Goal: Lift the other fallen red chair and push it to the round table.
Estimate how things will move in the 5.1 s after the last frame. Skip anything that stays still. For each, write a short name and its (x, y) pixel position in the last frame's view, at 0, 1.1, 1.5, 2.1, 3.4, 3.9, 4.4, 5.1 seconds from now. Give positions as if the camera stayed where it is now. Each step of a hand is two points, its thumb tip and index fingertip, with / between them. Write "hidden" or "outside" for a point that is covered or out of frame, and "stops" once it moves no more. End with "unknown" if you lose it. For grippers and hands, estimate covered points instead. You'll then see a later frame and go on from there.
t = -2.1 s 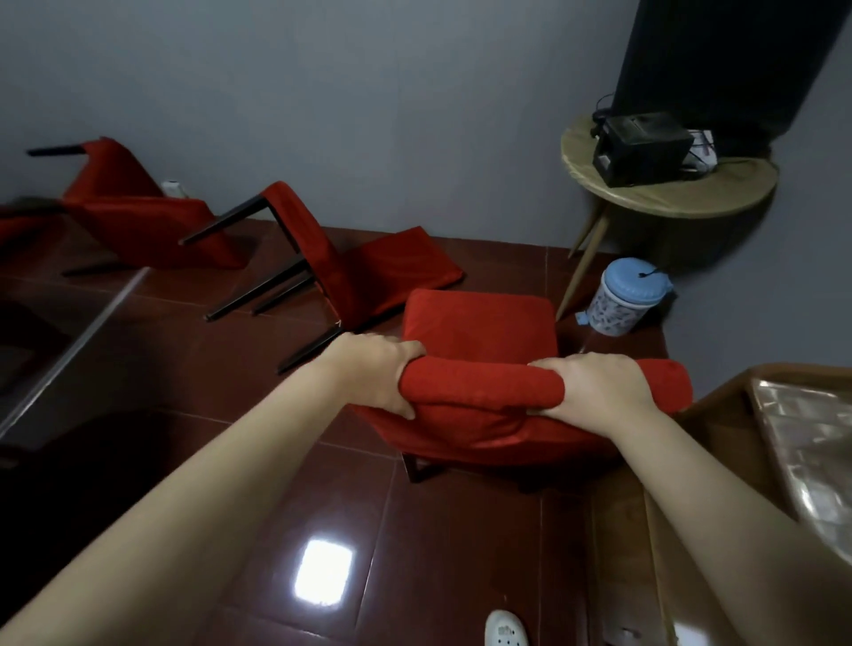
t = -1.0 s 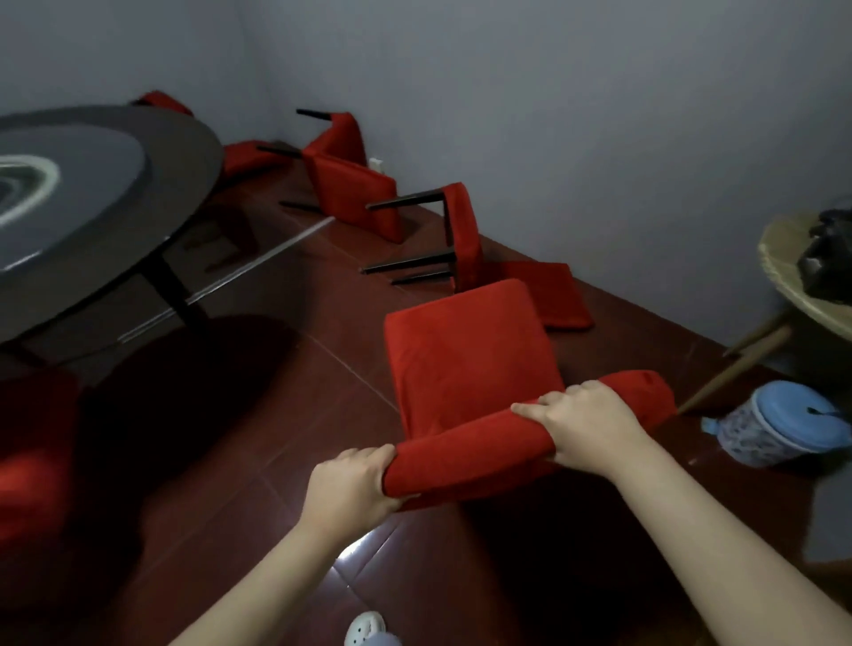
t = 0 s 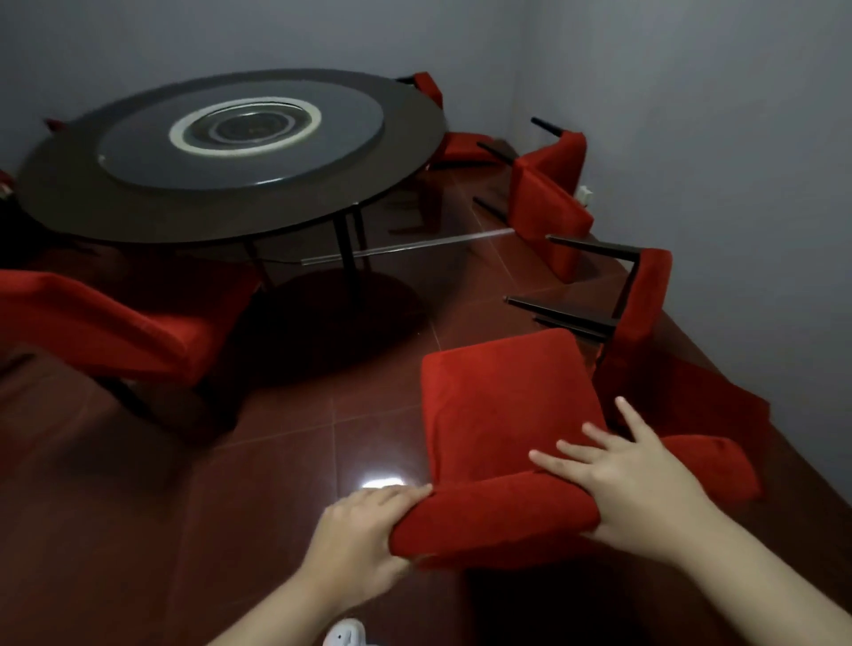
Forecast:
red upholstered chair: (522, 459) (464, 388) (530, 361) (560, 346) (492, 361) (484, 347) (412, 252) (359, 193)
left hand: (433, 569)/(435, 490) (407, 465)/(383, 432) (494, 430)/(458, 405) (542, 390)/(508, 367) (493, 446)/(445, 369) (468, 423)/(415, 395) (380, 235)/(329, 241) (316, 151)/(270, 125)
right hand: (568, 546)/(536, 459) (503, 412)/(436, 341) (569, 389)/(520, 337) (623, 366)/(599, 322) (568, 391)/(505, 320) (526, 344)/(482, 308) (434, 226)/(394, 162) (365, 162)/(336, 131)

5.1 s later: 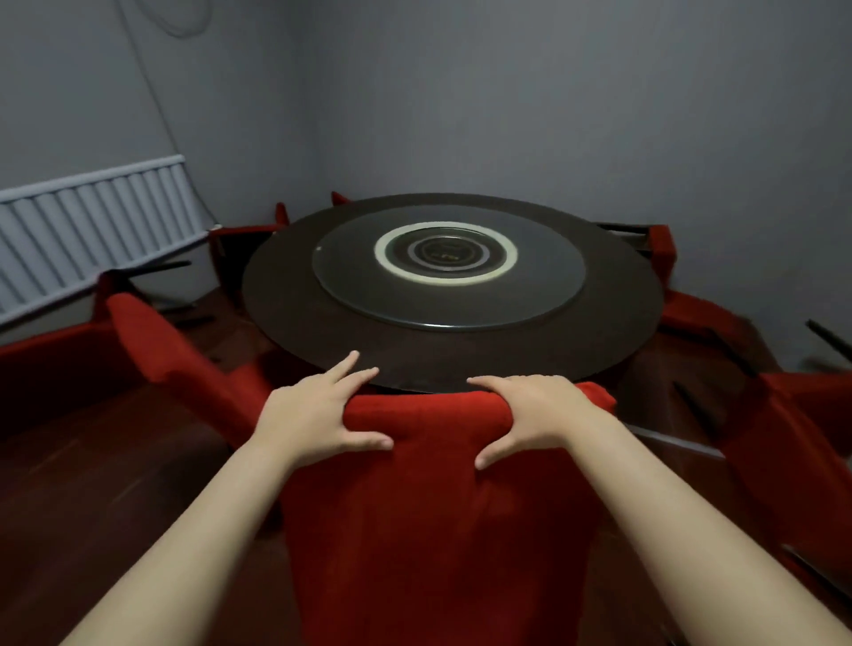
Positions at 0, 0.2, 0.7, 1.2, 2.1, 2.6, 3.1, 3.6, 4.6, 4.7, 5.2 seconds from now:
red upholstered chair: (442, 513) (449, 493) (456, 481) (452, 409) (400, 395) (398, 381) (410, 351) (398, 365) (378, 380) stops
left hand: (397, 444)/(380, 356) (399, 409)/(373, 368) (393, 401)/(349, 380) (395, 330)/(360, 324) (333, 323)/(307, 314) (330, 305)/(302, 295) (352, 272)/(331, 264) (345, 276)/(323, 269) (326, 300)/(311, 285) (321, 301)/(307, 285) (318, 303)/(311, 288)
right hand: (475, 466)/(468, 378) (465, 428)/(480, 382) (454, 418)/(472, 377) (444, 342)/(464, 325) (371, 335)/(407, 323) (361, 315)/(394, 304) (381, 277)/(413, 274) (374, 283)/(405, 279) (359, 309)/(395, 299) (355, 310)/(391, 301) (346, 308)/(383, 301)

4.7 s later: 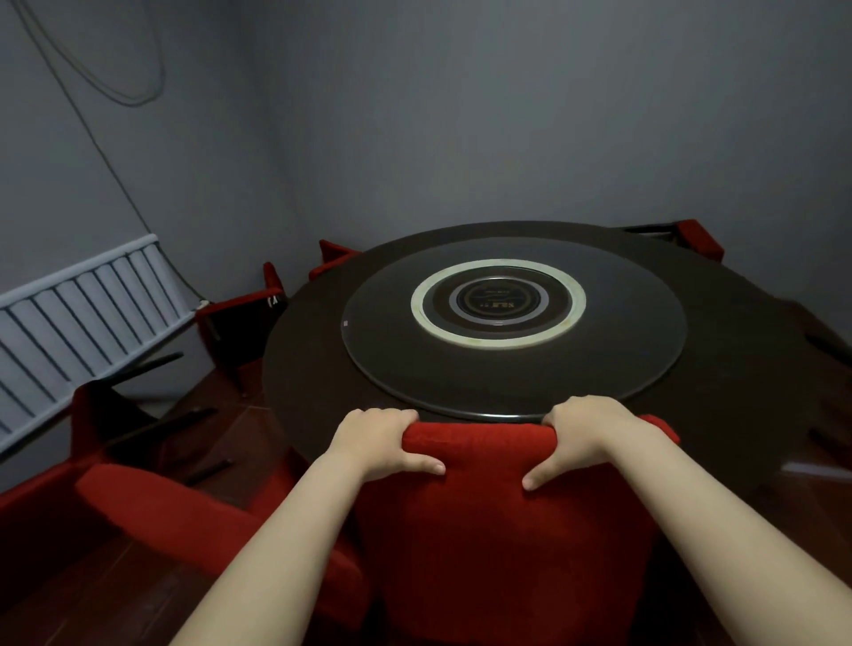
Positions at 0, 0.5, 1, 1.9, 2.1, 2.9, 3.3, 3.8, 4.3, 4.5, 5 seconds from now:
red upholstered chair: (506, 530) (495, 524) (512, 559) (484, 548) (483, 555) (492, 553) (455, 550) stops
red upholstered chair: (197, 522) (197, 522) (197, 522) (197, 522) (197, 522) (197, 522) (197, 522) (197, 522) (189, 518) (182, 513) (177, 507)
left hand: (447, 468)/(411, 439) (438, 468)/(407, 433) (450, 524)/(398, 491) (420, 536)/(405, 480) (423, 545)/(407, 487) (396, 555)/(375, 478) (175, 594)/(175, 522) (110, 535)/(128, 457) (90, 522)/(145, 466) (106, 509)/(151, 471) (111, 513)/(161, 476)
right hand: (520, 484)/(541, 436) (502, 481)/(530, 439) (525, 532)/(571, 489) (491, 549)/(536, 516) (495, 554)/(539, 522) (464, 545)/(469, 469) (232, 569)/(257, 485) (134, 526)/(171, 447) (180, 563)/(222, 504) (182, 558)/(224, 503) (198, 558)/(233, 501)

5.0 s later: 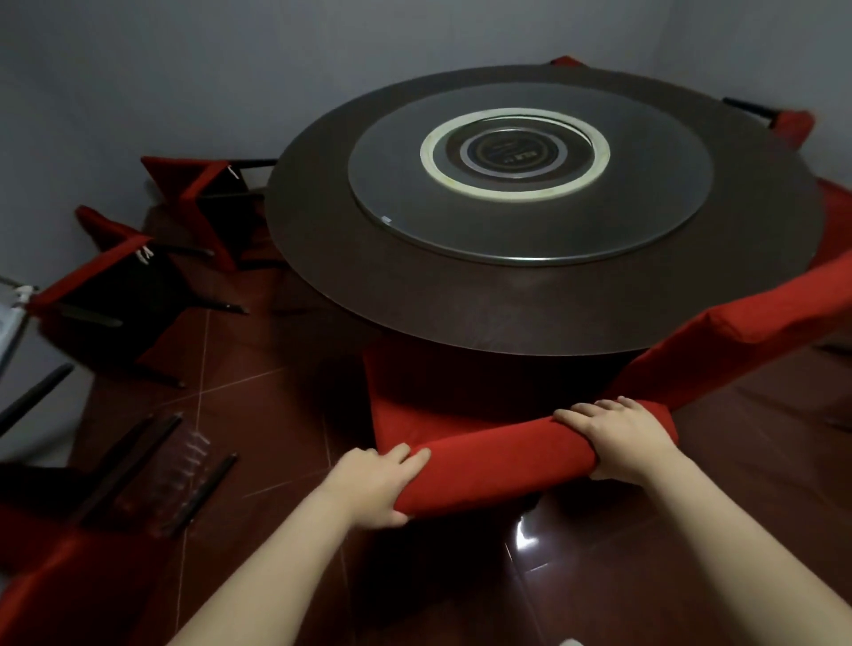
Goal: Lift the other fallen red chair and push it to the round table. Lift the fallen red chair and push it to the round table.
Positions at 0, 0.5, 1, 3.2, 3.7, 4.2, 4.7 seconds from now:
red upholstered chair: (493, 450) (534, 439) (541, 489) hidden hidden hidden hidden
left hand: (410, 509)/(429, 439) (475, 510)/(477, 435) (557, 426)/(544, 386) unknown
right hand: (582, 470)/(551, 408) (626, 441)/(591, 384) (647, 409)/(659, 370) unknown

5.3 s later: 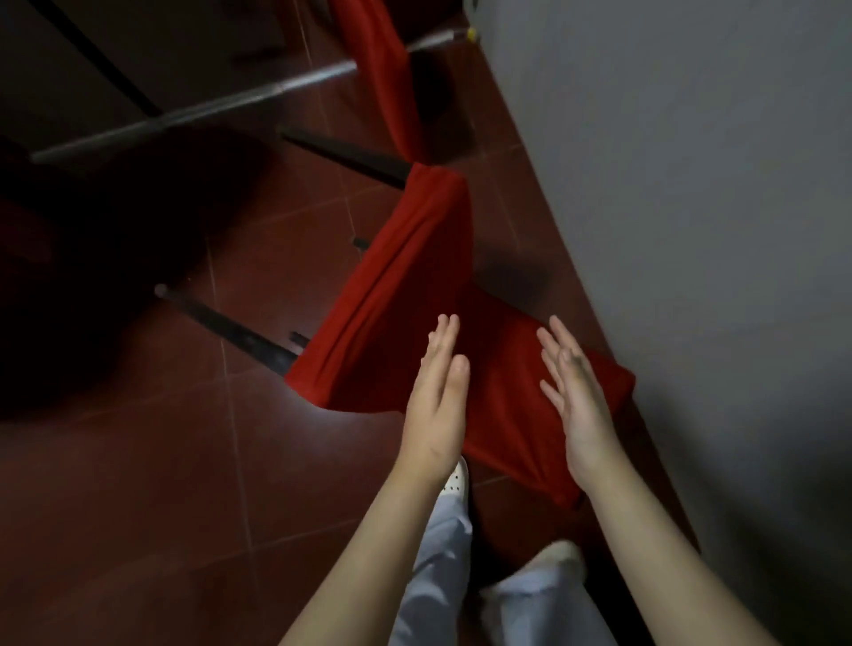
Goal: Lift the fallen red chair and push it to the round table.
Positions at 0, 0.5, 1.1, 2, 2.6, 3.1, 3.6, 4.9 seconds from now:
red upholstered chair: (433, 326) (433, 326) (433, 326) (505, 386) (508, 377) (525, 361) (405, 291) (178, 145)
left hand: (468, 351)/(456, 314) (524, 416)/(510, 386) (528, 447)/(515, 418) (529, 446)/(514, 417) (539, 445)/(527, 415) (627, 474)/(593, 423) (550, 449)/(541, 379) (135, 219)/(86, 127)
right hand: (560, 343)/(547, 312) (546, 418)/(559, 380) (559, 459)/(557, 422) (593, 414)/(609, 433) (614, 429)/(610, 437) (649, 424)/(639, 438) (613, 362)/(615, 320) (256, 111)/(143, 11)

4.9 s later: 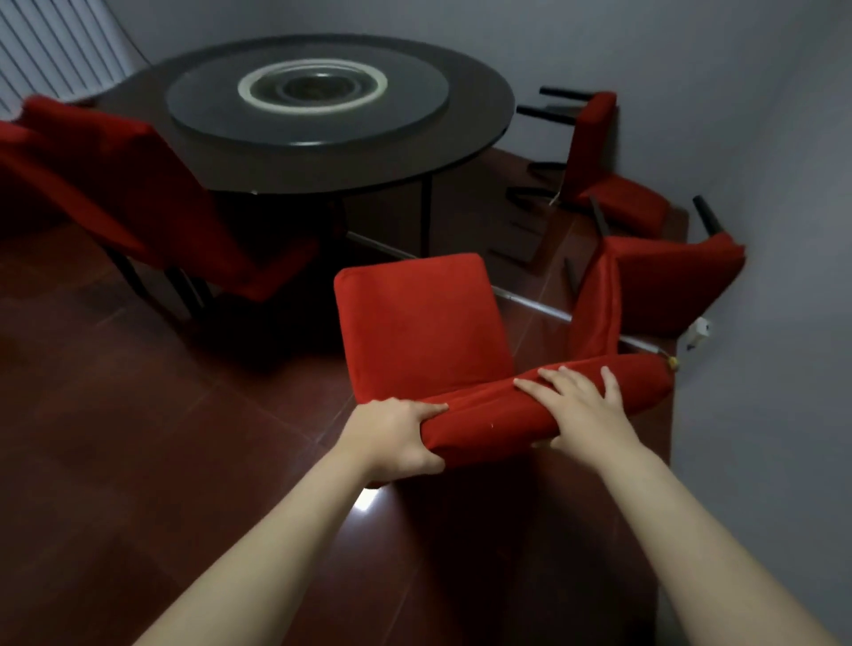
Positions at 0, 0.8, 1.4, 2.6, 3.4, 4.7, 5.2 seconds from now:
red upholstered chair: (459, 373) (453, 296) (445, 293) (427, 204) (404, 140) (398, 131) (402, 147)
left hand: (444, 457)/(454, 393) (412, 310)/(409, 282) (403, 303)/(380, 262) (398, 195)/(390, 200) (392, 74)/(350, 71) (374, 44)/(340, 53) (384, 52)/(351, 61)
right hand: (528, 435)/(515, 365) (482, 297)/(472, 251) (477, 285)/(465, 237) (489, 175)/(489, 177) (419, 72)/(435, 65) (400, 47)/(413, 48) (407, 55)/(417, 57)

